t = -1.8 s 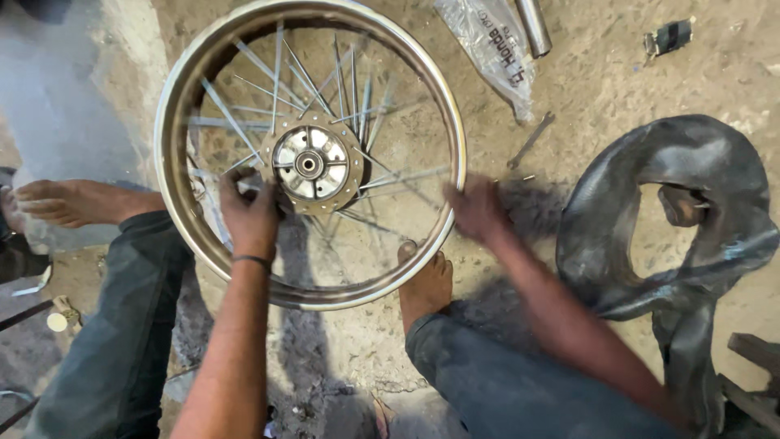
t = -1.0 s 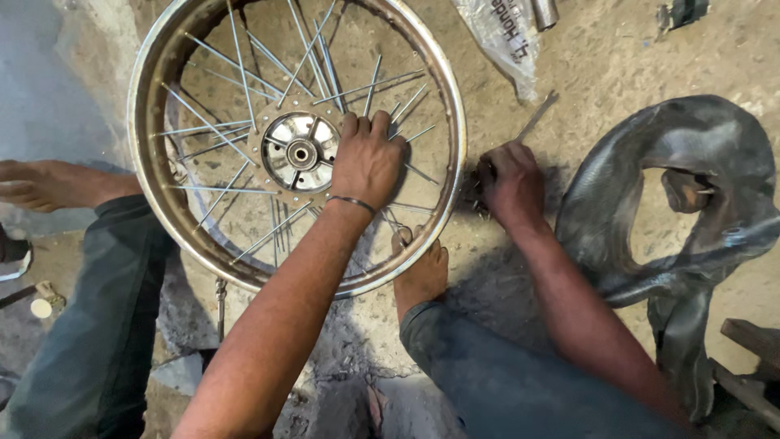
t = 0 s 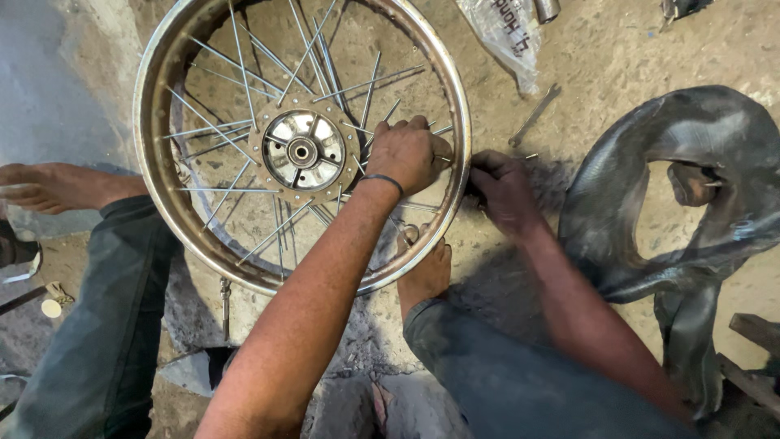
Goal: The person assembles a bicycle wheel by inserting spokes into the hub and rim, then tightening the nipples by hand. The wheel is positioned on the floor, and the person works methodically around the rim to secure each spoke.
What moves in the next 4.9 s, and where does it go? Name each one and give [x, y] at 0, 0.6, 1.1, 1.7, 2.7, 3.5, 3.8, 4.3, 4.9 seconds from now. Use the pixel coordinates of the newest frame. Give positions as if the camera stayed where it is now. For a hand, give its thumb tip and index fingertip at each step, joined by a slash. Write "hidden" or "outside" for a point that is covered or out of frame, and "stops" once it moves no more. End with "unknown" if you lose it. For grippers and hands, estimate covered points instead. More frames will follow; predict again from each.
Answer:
spoked metal wheel: [301, 148] [299, 146] [299, 147] [302, 146] [368, 160] [326, 155] [330, 156] [321, 153] [322, 159]
left hand: [438, 160]/[446, 165] [433, 163]/[443, 162] [442, 156]/[443, 157] [445, 160]/[448, 158] [494, 192]/[495, 182] [454, 136]/[456, 130] [457, 135]/[461, 126] [462, 123]/[457, 122] [462, 127]/[460, 124]
right hand: [466, 171]/[461, 168] [469, 180]/[461, 169] [463, 195]/[459, 178] [466, 191]/[463, 179] [542, 193]/[547, 185] [484, 121]/[477, 118] [486, 119]/[479, 116] [470, 219]/[449, 232] [466, 228]/[445, 241]

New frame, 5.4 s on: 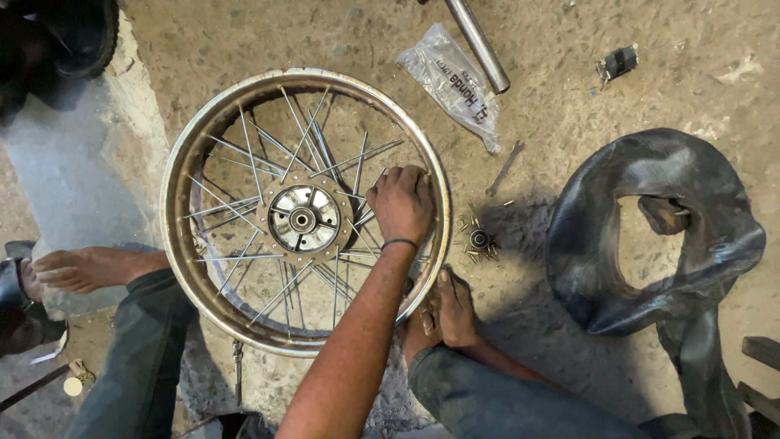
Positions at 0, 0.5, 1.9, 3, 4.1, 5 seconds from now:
left hand: [423, 180]/[419, 175] [423, 180]/[419, 174] [257, 218]/[240, 216] [406, 208]/[411, 195] [420, 211]/[426, 210] [422, 207]/[424, 207]
right hand: [442, 266]/[424, 281] [446, 269]/[425, 281] [412, 287]/[418, 286] [450, 213]/[448, 205] [446, 215]/[442, 211] [439, 218]/[438, 215]

